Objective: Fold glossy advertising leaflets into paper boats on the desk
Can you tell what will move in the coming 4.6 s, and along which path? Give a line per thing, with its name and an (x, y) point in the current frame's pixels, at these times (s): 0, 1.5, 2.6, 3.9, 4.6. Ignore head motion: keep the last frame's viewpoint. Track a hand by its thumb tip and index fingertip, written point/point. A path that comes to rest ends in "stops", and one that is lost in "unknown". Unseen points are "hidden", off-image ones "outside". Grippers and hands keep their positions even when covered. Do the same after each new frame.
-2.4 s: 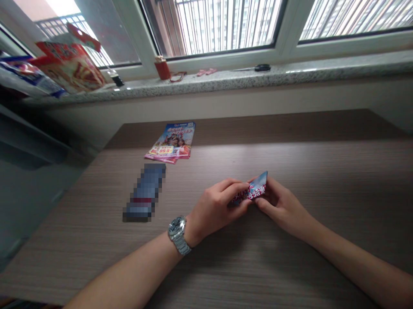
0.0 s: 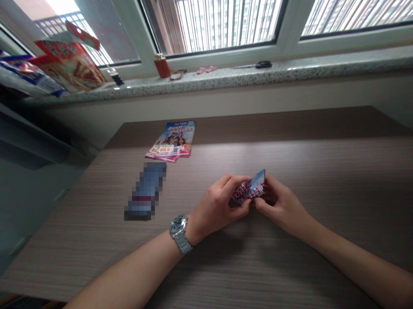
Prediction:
folded leaflet paper boat: (252, 188) (246, 181) (252, 184) stops
left hand: (248, 200)/(252, 181) (240, 187)/(244, 174) (246, 193)/(250, 178) (244, 192)/(250, 178) (245, 190)/(250, 178)
right hand: (255, 200)/(251, 191) (253, 192)/(251, 180) (256, 195)/(248, 183) (255, 199)/(247, 183) (256, 192)/(248, 182)

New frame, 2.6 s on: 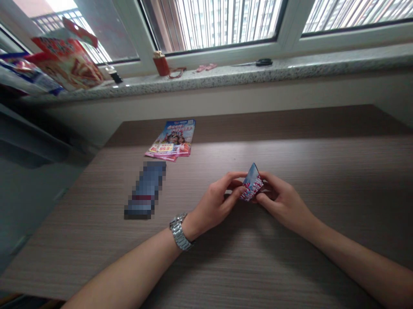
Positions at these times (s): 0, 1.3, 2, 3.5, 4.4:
folded leaflet paper boat: (252, 183) (251, 184) (250, 184) (249, 182) (249, 171)
left hand: (246, 191)/(250, 177) (244, 190)/(250, 176) (244, 189)/(249, 176) (235, 189)/(242, 187) (235, 187)/(243, 178)
right hand: (255, 194)/(247, 181) (254, 197)/(246, 182) (256, 191)/(248, 181) (259, 196)/(252, 193) (266, 182)/(258, 175)

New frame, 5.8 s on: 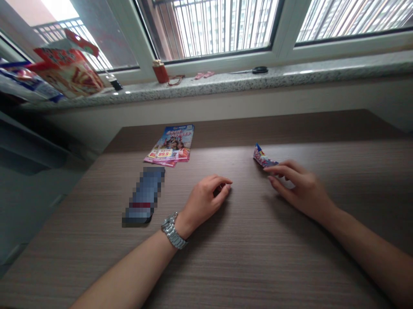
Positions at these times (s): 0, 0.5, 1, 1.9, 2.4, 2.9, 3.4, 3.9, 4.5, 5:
glossy advertising leaflet: (172, 142) (172, 142) (172, 142) (171, 144) (172, 146) (208, 155) (225, 173) (229, 176) stops
black smartphone: (144, 197) (144, 197) (144, 197) (144, 197) (144, 197) (144, 197) (144, 197) (144, 197) (143, 195) (136, 199)
left hand: (230, 187)/(234, 186) (230, 188)/(234, 188) (227, 185)/(231, 182) (199, 163)/(190, 151) (204, 170)/(198, 158) (225, 192)/(223, 173) (244, 217)/(248, 196) (199, 184)/(199, 169) (157, 183)/(142, 166) (194, 187)/(196, 168)
right hand: (272, 179)/(264, 172) (259, 194)/(253, 193) (258, 195)/(252, 194) (258, 196)/(252, 196) (258, 196)/(252, 196) (258, 195)/(252, 195) (259, 194)/(248, 185) (256, 199)/(242, 190) stops

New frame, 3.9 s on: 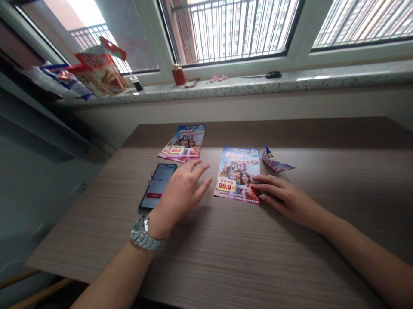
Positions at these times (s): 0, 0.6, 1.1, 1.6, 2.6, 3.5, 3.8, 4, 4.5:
left hand: (210, 179)/(210, 164) (170, 175)/(158, 159) (205, 181)/(207, 164) (237, 206)/(245, 187) (236, 205)/(243, 193) (236, 204)/(243, 194) (238, 204)/(242, 196) (241, 214)/(245, 197) (235, 202)/(243, 198)
right hand: (263, 197)/(250, 187) (263, 196)/(250, 188) (263, 196)/(251, 188) (262, 198)/(251, 189) (260, 201)/(251, 189) (262, 209)/(251, 193) (263, 200)/(253, 196) (266, 196)/(257, 196) (265, 196)/(259, 195)

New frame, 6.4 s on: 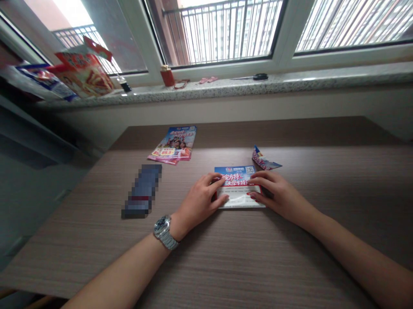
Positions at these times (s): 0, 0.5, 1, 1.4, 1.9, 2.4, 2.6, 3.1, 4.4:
glossy advertising leaflet: (239, 187) (241, 194) (242, 193) (242, 193) (242, 193) (241, 195) (241, 194) stops
left hand: (227, 196)/(229, 181) (228, 198)/(234, 187) (227, 193)/(232, 181) (227, 189)/(228, 176) (226, 187)/(225, 178) (226, 186)/(224, 181) (226, 184)/(229, 177) stops
right hand: (252, 194)/(248, 185) (252, 193)/(247, 180) (251, 192)/(246, 181) (252, 190)/(247, 181) (252, 189)/(246, 175) (251, 189)/(246, 178) (252, 189)/(246, 177) (254, 185)/(252, 176) (255, 182)/(252, 177)

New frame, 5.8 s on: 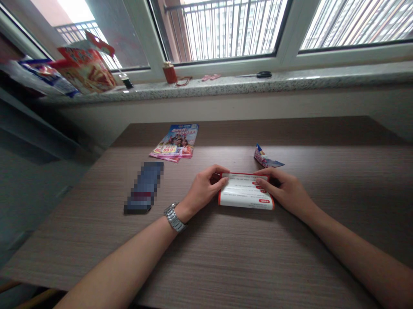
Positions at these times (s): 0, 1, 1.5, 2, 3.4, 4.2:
left hand: (229, 179)/(229, 174) (228, 180)/(231, 177) (228, 180)/(231, 177) (227, 180)/(230, 177) (229, 177)/(232, 180) (242, 209)/(249, 201)
right hand: (257, 181)/(254, 176) (254, 183)/(251, 181) (255, 182)/(251, 179) (255, 182)/(252, 180) (254, 183)/(245, 181) (255, 183)/(246, 181)

